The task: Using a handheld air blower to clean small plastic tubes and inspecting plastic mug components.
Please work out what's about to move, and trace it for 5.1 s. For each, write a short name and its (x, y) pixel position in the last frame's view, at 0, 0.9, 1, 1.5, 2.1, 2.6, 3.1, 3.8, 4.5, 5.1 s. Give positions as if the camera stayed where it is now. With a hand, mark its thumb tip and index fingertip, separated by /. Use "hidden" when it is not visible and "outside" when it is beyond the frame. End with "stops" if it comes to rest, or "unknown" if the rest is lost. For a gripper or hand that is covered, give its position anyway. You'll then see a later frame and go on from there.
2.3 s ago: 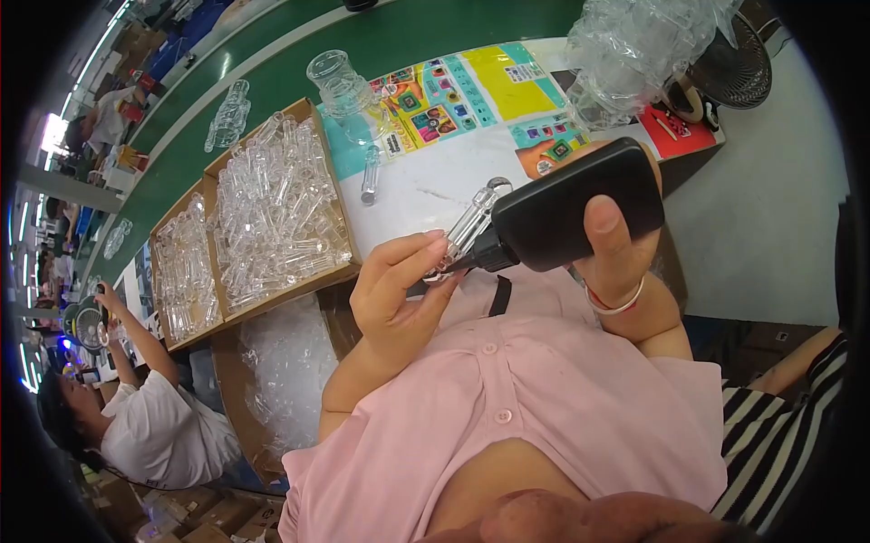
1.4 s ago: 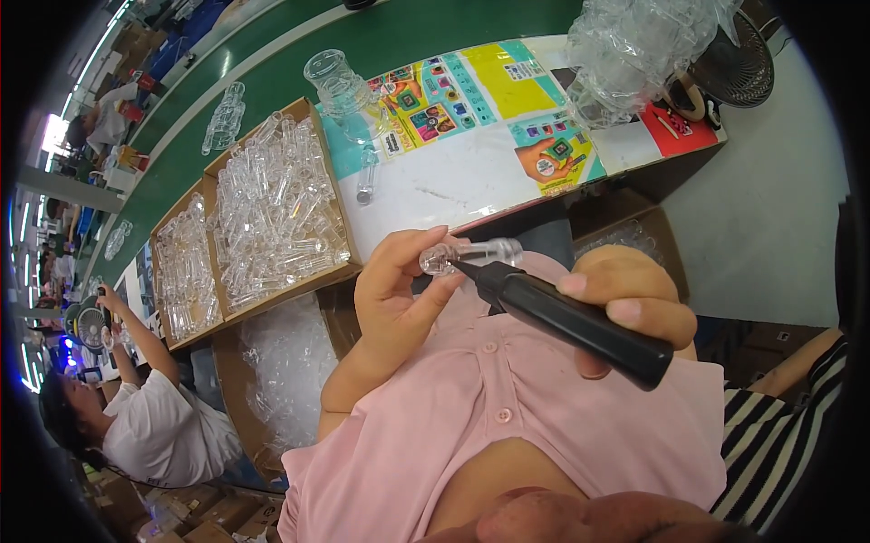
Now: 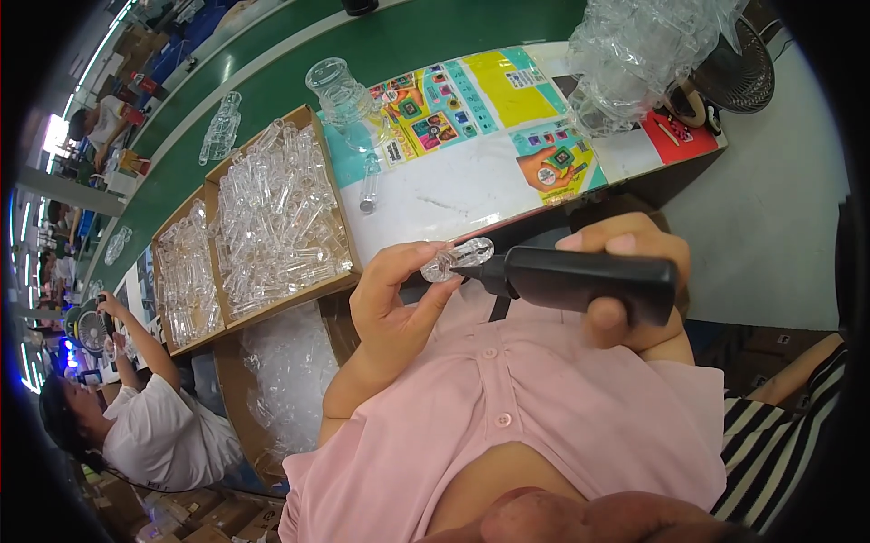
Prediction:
black squeeze bottle: (578, 281) (537, 112) (531, 97) stops
small clear plastic tube: (457, 258) (442, 232) (442, 232) (444, 213) (510, 198) (550, 199) (523, 253) (524, 266) (547, 221) (544, 220)
clear plastic mug body: (348, 109) (348, 109) (348, 109) (348, 109) (348, 109) (349, 77) (431, 217) (448, 232) (443, 197) (396, 220)
left hand: (454, 282)/(428, 250) (442, 247)/(423, 219) (439, 243)/(422, 215) (443, 218)/(420, 194) (425, 182)/(387, 141) (364, 110)/(327, 76) (453, 298)/(389, 202) (471, 323)/(397, 225) (402, 223)/(410, 194) (410, 295)/(402, 214)
right hand: (568, 310)/(615, 241) (540, 109)/(523, 109) (533, 97)/(517, 97) (545, 104)/(520, 102) (535, 172)/(511, 151) (574, 163)/(548, 146) (541, 244)/(524, 201) (539, 267)/(530, 223) (565, 170)/(529, 148) (588, 201)/(551, 164)

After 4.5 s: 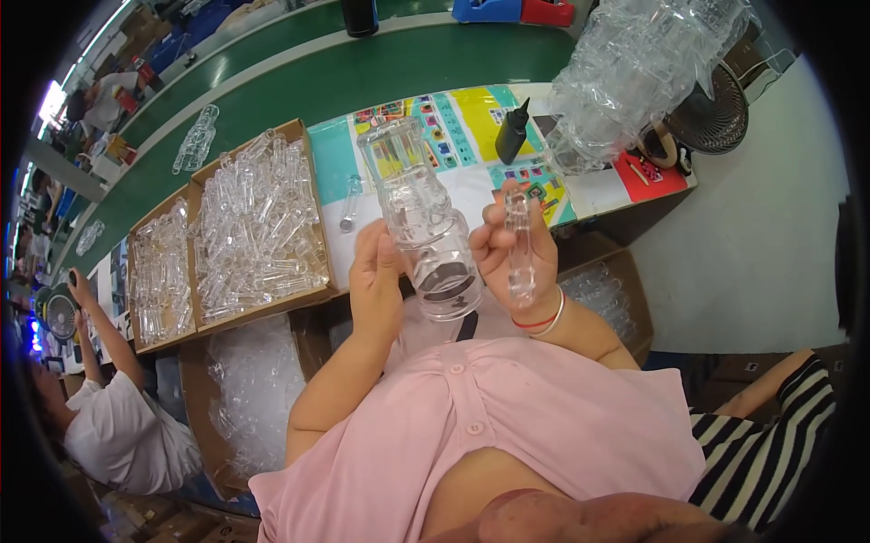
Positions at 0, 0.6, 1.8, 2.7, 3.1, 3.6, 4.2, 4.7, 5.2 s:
small clear plastic tube: (519, 247) (517, 244) (472, 262) (468, 268) (460, 266) hidden hidden hidden hidden
small clear plastic tube: (351, 204) (351, 204) (351, 204) (351, 204) (351, 204) (351, 204) (351, 204) (351, 204) (417, 223)
clear plastic mug body: (423, 220) (378, 237) (403, 232) (407, 230) (381, 230) (493, 404) (332, 236) (277, 286) (316, 270)
left hand: (384, 240)/(392, 215) (389, 307)/(383, 233) (441, 321)/(400, 222) (432, 279)/(422, 222) (409, 299)/(398, 213) (450, 393)/(465, 352) (347, 331)/(272, 264) (263, 333)/(280, 280) (320, 329)/(304, 262)
right hand: (539, 201)/(508, 179) (559, 228)/(527, 195) (479, 269)/(474, 229) (439, 158)/(393, 185) (441, 160)/(381, 190) (520, 320)/(464, 347) (403, 311)/(370, 242) (372, 194)/(347, 165) (414, 234)/(404, 215)

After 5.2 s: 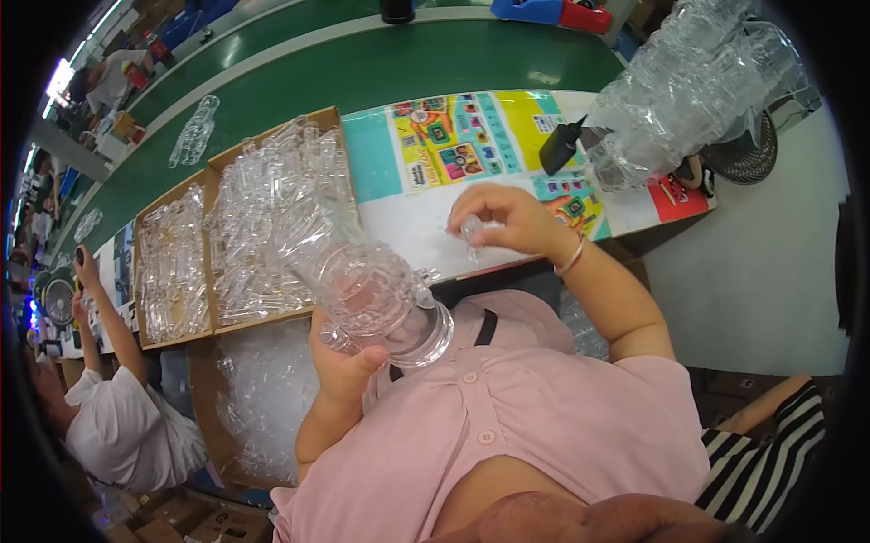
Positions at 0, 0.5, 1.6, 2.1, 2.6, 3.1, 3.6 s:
small clear plastic tube: hidden (413, 337) hidden hidden (453, 326) (461, 322) (456, 334)
small clear plastic tube: (472, 238) (529, 300) hidden hidden (555, 316) (572, 269) (565, 311)
clear plastic mug body: (367, 285) (457, 280) (596, 465) (506, 448) (506, 260) (502, 231) (511, 272)
left hand: (377, 354)/(347, 273) (468, 357)/(436, 280) (549, 392)/(601, 333) (467, 446)/(538, 384) (473, 237)/(512, 240) (485, 281)/(489, 181) (488, 304)/(494, 224)
right hand: (467, 248)/(457, 227) (539, 307)/(507, 274) unknown

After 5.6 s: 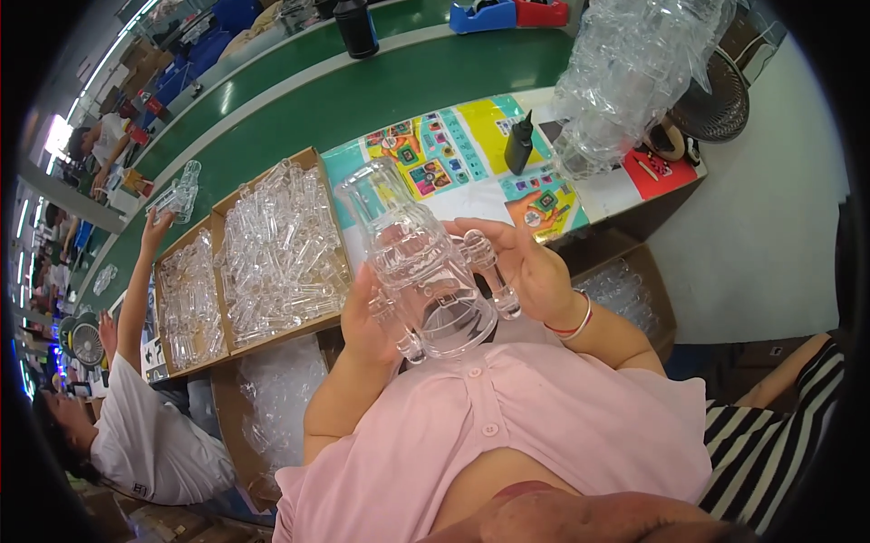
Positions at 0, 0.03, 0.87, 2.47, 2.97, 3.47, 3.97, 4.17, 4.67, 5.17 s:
clear plastic mug body: (417, 261) (419, 261) (480, 371) hidden hidden (237, 155) stops
left hand: (357, 262)/(404, 229) (356, 264)/(402, 229) (446, 409)/(465, 329) (347, 170)/(355, 159) (466, 309)/(486, 289) (450, 298)/(488, 270) (459, 302)/(497, 271) (520, 317)/(510, 306) (573, 305)/(579, 301) (576, 303)/(584, 302)
right hand: (525, 217)/(461, 222) (527, 218)/(462, 223) (508, 318)/(442, 300) unknown

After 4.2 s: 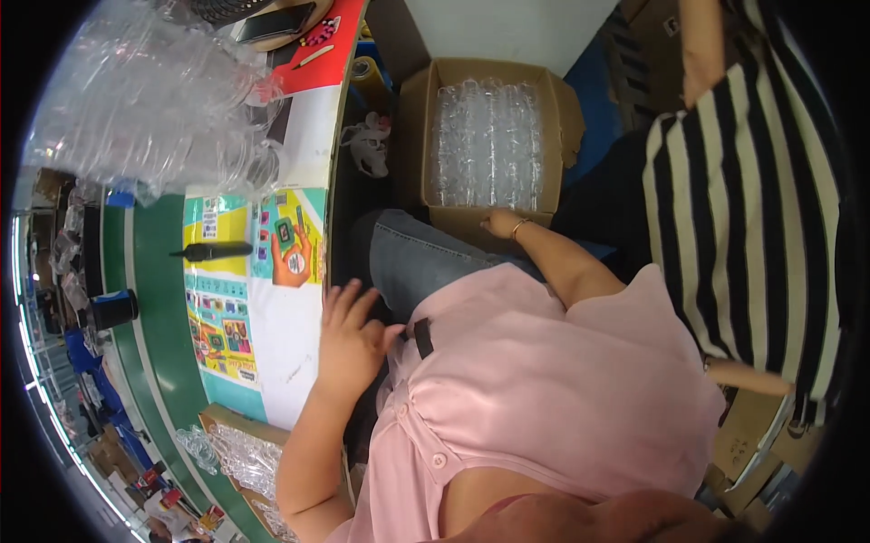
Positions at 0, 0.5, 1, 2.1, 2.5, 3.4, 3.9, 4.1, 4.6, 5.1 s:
stack of clear plastic mug bodies: hidden (467, 148) (468, 151) (465, 139) (489, 110) (187, 259) (123, 392) (120, 400) (147, 402) (183, 426)
left hand: (393, 327)/(376, 332) (426, 225)/(427, 212) (430, 211)/(435, 199) (468, 166)/(443, 162) (485, 196)/(449, 180) (380, 377)/(323, 382) (284, 345)/(246, 387) (277, 385)/(224, 431) (203, 423)/(158, 434) (206, 439)/(164, 445)
right hand: (480, 227)/(483, 221) (471, 187)/(487, 188) (451, 197)/(484, 199) (468, 100)/(472, 113) (509, 71)/(484, 72) (142, 307)/(104, 304) (161, 538)/(92, 484) (139, 508)/(81, 452) unknown

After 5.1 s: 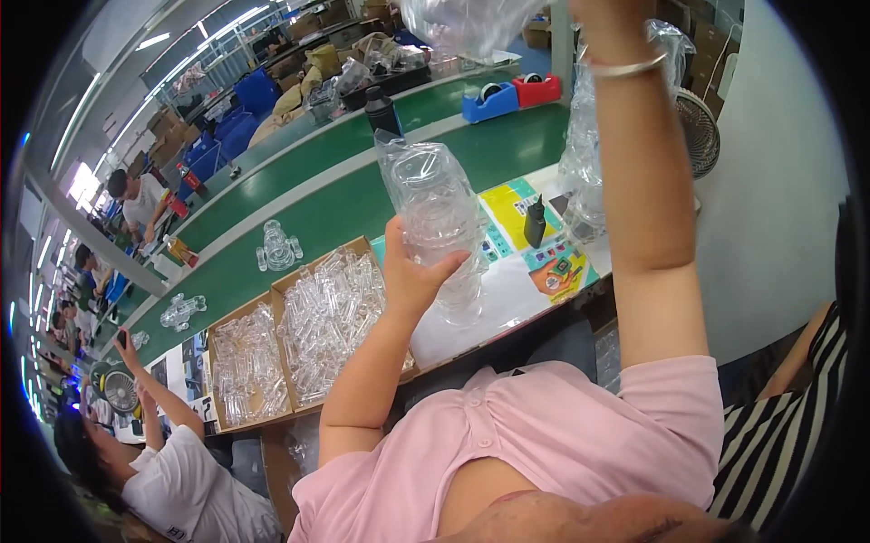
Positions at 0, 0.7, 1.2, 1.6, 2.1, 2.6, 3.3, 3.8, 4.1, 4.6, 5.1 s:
stack of clear plastic mug bodies: (438, 231) (449, 264) (451, 264) (451, 264) (451, 264) (451, 264) (451, 264) (451, 264) (451, 264) (452, 257) (455, 273)
plastic-wrapped clear mug body: (469, 24) (466, 206) (486, 221) stops
short stack of wrapped clear mug bodies: (428, 183) (404, 203) (303, 160) (564, 54) (611, 122) (609, 138) (600, 157) stops
left hand: (468, 256)/(417, 212) (458, 210)/(406, 150) (241, 91)/(248, 85) outside (643, 67)/(624, 57) (640, 78)/(598, 31) (467, 423)/(496, 397) (433, 303)/(427, 262) (455, 266)/(408, 203) (463, 288)/(419, 215) (459, 333)/(466, 271)

